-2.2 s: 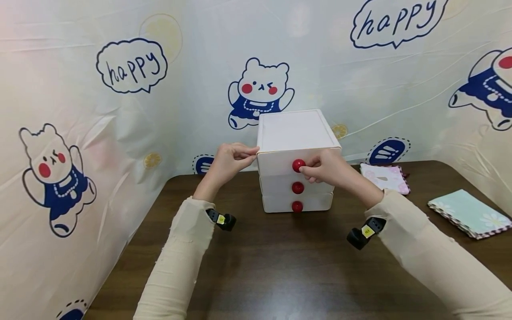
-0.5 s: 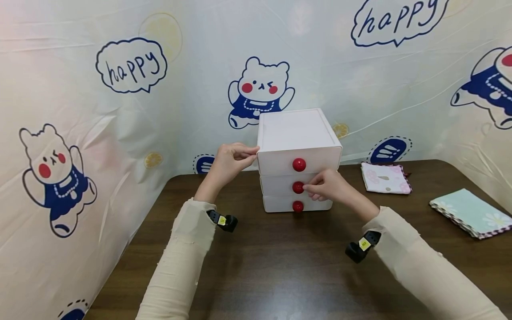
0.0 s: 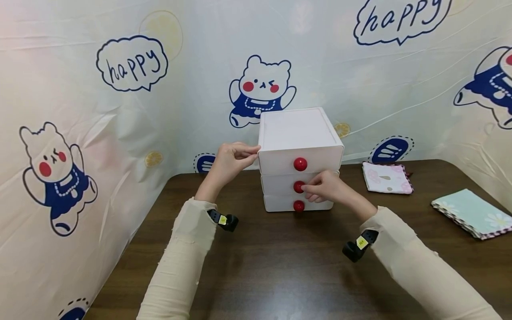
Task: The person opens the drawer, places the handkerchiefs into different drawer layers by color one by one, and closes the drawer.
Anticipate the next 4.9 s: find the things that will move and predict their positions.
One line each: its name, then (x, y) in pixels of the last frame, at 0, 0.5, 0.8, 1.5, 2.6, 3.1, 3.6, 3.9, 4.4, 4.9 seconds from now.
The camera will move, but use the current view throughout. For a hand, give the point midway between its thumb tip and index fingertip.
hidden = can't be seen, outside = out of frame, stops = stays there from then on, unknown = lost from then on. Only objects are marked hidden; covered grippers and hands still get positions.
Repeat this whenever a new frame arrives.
white drawer with red knob: (296, 186) (296, 186) (296, 186) (297, 189) (300, 197) (301, 201) (303, 205) (303, 207) (304, 210) (304, 211)
right hand: (297, 191) (294, 192) (294, 191) (296, 199) (296, 215) (298, 223) (300, 231) (300, 236) (301, 244) (301, 247)

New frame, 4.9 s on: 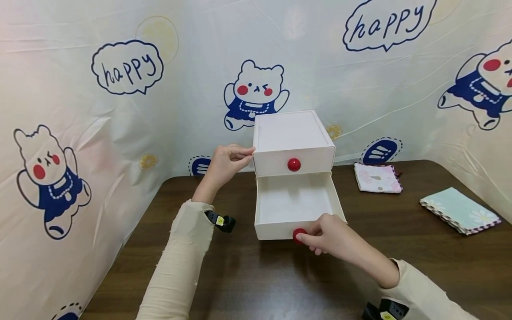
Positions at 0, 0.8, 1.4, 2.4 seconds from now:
right hand: (295, 244) (300, 244) (314, 243) (343, 236)

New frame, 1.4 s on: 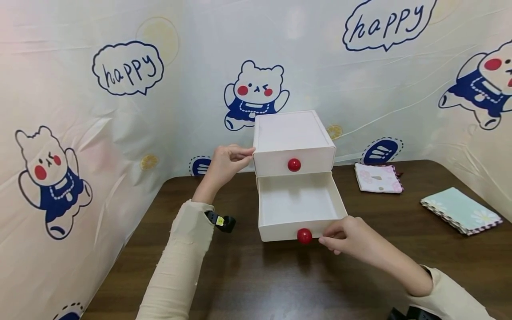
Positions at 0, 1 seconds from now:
right hand: (314, 243) (343, 236)

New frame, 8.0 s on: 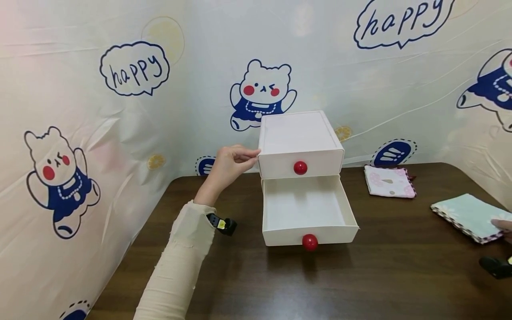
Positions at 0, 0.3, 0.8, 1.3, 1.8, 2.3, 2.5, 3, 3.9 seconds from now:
mint green daisy handkerchief: hidden hidden (465, 193) (454, 183) (437, 177) (409, 174) (405, 174) (377, 176) (329, 182)

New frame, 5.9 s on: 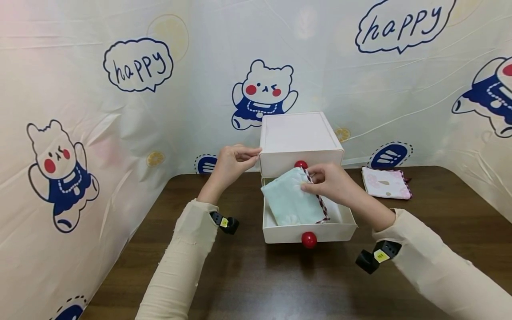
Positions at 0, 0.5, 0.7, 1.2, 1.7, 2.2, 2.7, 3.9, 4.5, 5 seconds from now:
mint green daisy handkerchief: (294, 197) (302, 203) (303, 204) (304, 205) stops
right hand: (296, 182) (304, 193) (307, 193) (312, 193) (316, 192) (320, 191) (323, 191) (321, 215) (312, 239) (312, 247)

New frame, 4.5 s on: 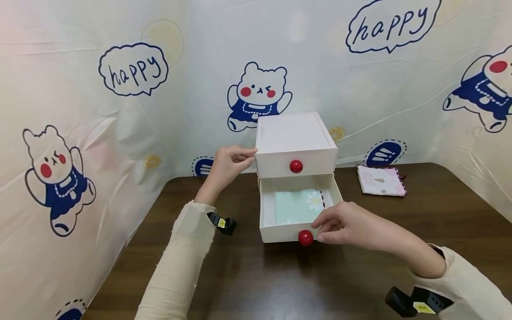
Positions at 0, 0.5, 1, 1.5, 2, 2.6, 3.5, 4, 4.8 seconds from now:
white drawer with red knob: (302, 212) (302, 212) (302, 212) (303, 212) (302, 210) (300, 206) (298, 199) (297, 193) (296, 190)
right hand: (308, 235) (308, 244) (308, 249) (304, 249) (302, 242) (299, 232) (297, 216) (294, 207) (293, 197)

